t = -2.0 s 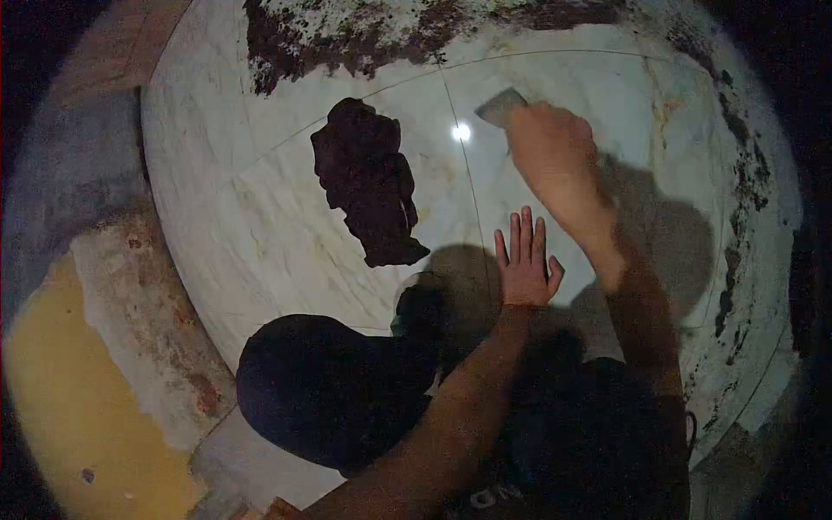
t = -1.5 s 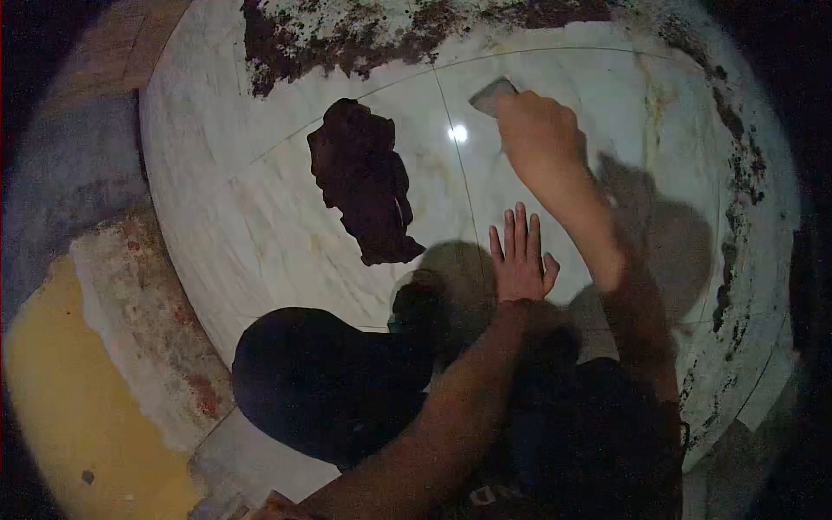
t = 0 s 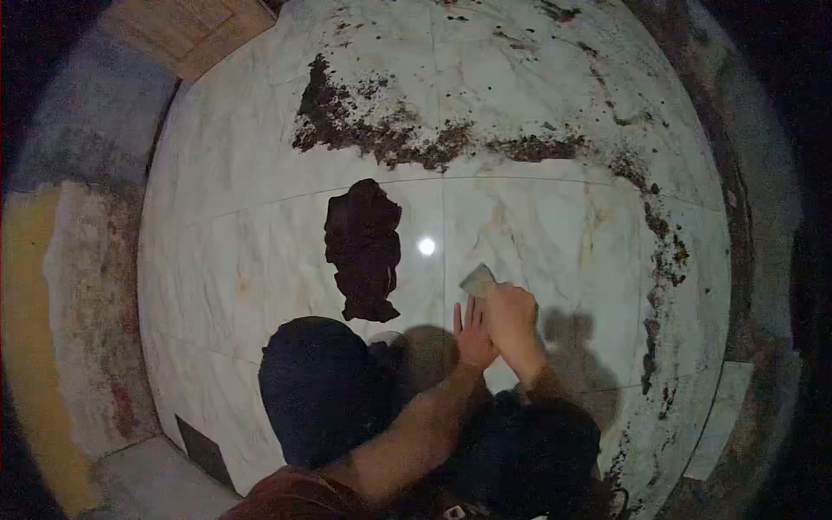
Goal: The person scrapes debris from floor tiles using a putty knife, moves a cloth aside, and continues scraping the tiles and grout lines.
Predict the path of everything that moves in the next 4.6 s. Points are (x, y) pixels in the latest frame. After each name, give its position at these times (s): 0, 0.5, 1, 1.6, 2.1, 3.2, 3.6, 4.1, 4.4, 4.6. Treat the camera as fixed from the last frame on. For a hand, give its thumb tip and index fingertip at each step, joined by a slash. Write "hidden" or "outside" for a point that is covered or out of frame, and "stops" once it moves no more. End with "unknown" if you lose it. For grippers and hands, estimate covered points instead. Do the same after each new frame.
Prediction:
metal putty knife with green handle: (484, 286) (573, 357) (559, 364) (578, 329) (582, 327) (575, 338) (574, 346) (578, 325) (570, 346) (576, 309)
right hand: (488, 299)/(493, 299) (564, 358)/(570, 359) (559, 354)/(572, 346) (574, 347)/(581, 349) (570, 344)/(583, 344) (564, 353)/(579, 351) (565, 360)/(582, 361) (568, 339)/(584, 337) (564, 358)/(579, 357) (570, 323)/(585, 321)

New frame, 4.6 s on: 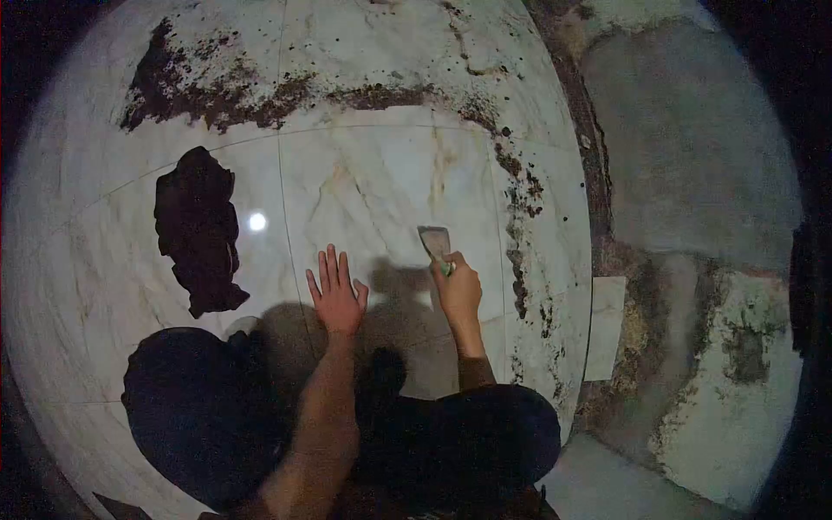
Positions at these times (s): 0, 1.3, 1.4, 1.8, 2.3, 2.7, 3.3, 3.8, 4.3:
metal putty knife with green handle: (438, 250) (440, 231) (439, 271) (440, 231) (443, 237) (449, 209) (447, 176) (446, 155) (448, 165)
right hand: (434, 265)/(449, 260) (436, 243)/(450, 240) (438, 279)/(452, 276) (438, 245)/(453, 243) (438, 251)/(453, 246) (445, 224)/(458, 218) (445, 193)/(457, 191) (444, 172)/(455, 165) (445, 172)/(456, 165)

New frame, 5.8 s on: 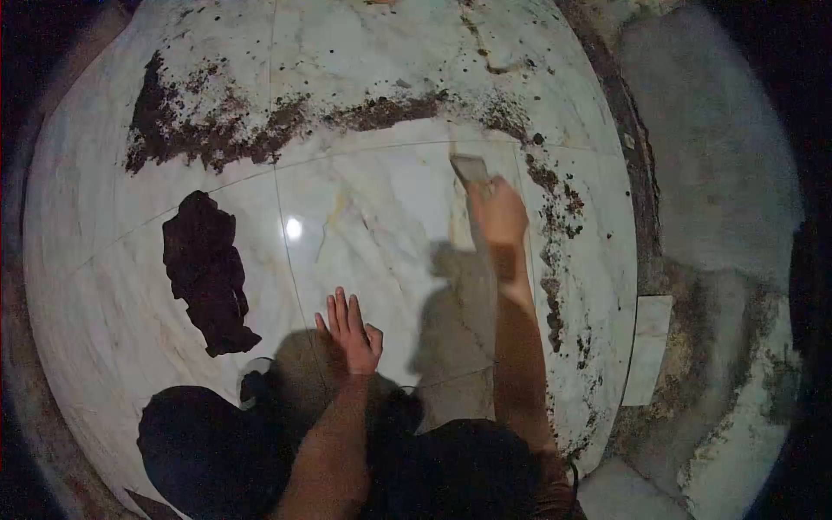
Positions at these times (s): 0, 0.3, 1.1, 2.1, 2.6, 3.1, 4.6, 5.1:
metal putty knife with green handle: (474, 174) (485, 192) (464, 367) (514, 366) (523, 354) (538, 356) (549, 358) (559, 349)
left hand: (364, 325)/(350, 295) (366, 324)/(353, 295) (366, 328)/(352, 298) (369, 321)/(359, 295) (345, 205)/(357, 195) (508, 8)/outside (479, 240)/(480, 203) (475, 236)/(477, 202)
right hand: (470, 185)/(486, 183) (481, 203)/(498, 211) (453, 371)/(468, 361) (502, 388)/(510, 378) (506, 378)/(513, 371) (528, 379)/(529, 380) (548, 373)/(554, 378) (557, 364)/(560, 366)

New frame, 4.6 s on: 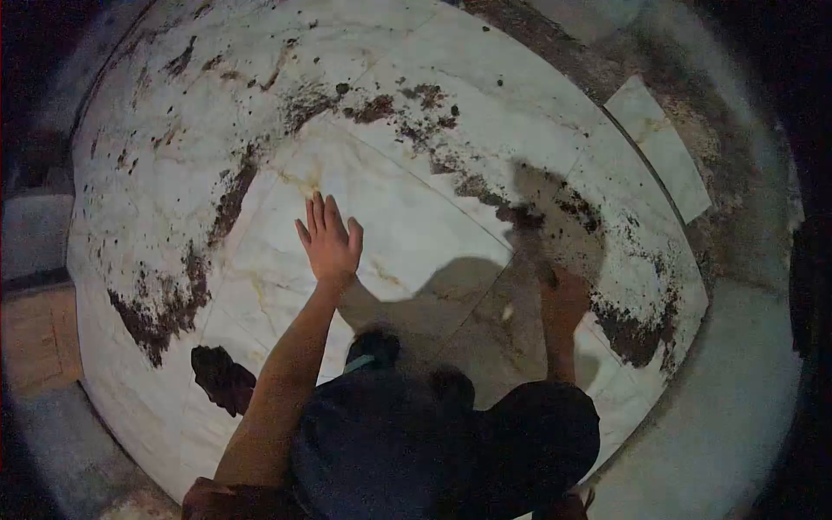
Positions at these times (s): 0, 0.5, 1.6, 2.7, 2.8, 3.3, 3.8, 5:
metal putty knife with green handle: (534, 253) (540, 235) (573, 319) (593, 382) (604, 358) (622, 392) (626, 296) (615, 358)
left hand: (354, 222)/(328, 197) (350, 222)/(328, 198) (351, 223)/(331, 197) (350, 227)/(334, 199) (347, 224)/(333, 198) (319, 241)/(306, 217) (374, 238)/(370, 207) (470, 301)/(465, 279)
right hand: (541, 271)/(557, 268) (548, 253)/(558, 250) (572, 338)/(574, 344) (585, 398)/(593, 398) (599, 373)/(605, 372) (623, 410)/(626, 408) (624, 314)/(631, 311) (614, 379)/(616, 377)

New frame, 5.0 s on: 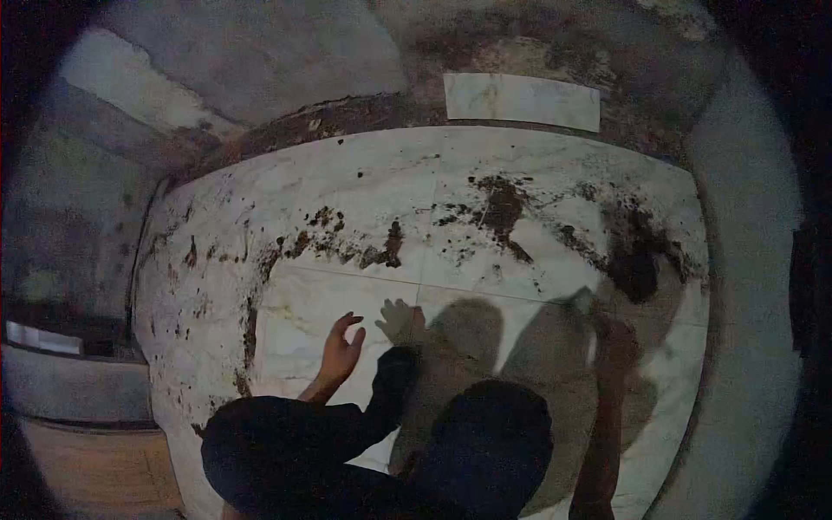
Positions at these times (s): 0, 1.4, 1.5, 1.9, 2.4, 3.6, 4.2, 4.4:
metal putty knife with green handle: (589, 311) (530, 266) (535, 301) (496, 250) (538, 252) (541, 300) (527, 222) (569, 233)
left hand: (363, 331)/(359, 319) (348, 291)/(328, 284) stops
right hand: (602, 331)/(607, 328) (542, 277)/(549, 271) (548, 313)/(552, 306) (511, 276)/(514, 271) (551, 266)/(559, 262) (551, 309)/(555, 299) (545, 227)/(545, 215) (586, 242)/(588, 236)

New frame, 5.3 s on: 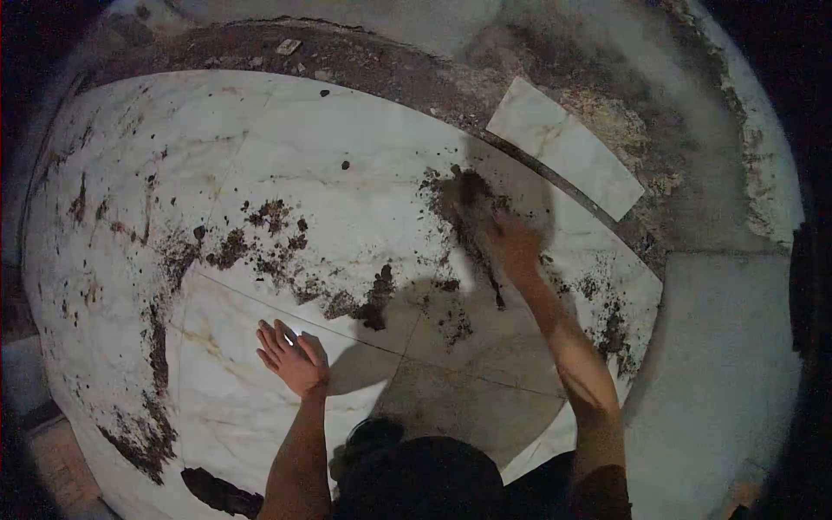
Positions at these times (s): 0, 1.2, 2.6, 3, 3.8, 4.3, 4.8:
metal putty knife with green handle: (480, 214) (479, 299) (537, 175) (447, 388) (436, 356) (459, 339) (518, 166)
right hand: (490, 227)/(502, 225) (481, 309)/(496, 300) (533, 199)/(543, 206) (457, 383)/(472, 382) (459, 374)/(469, 383) (468, 331)/(490, 317) (514, 170)/(527, 182)

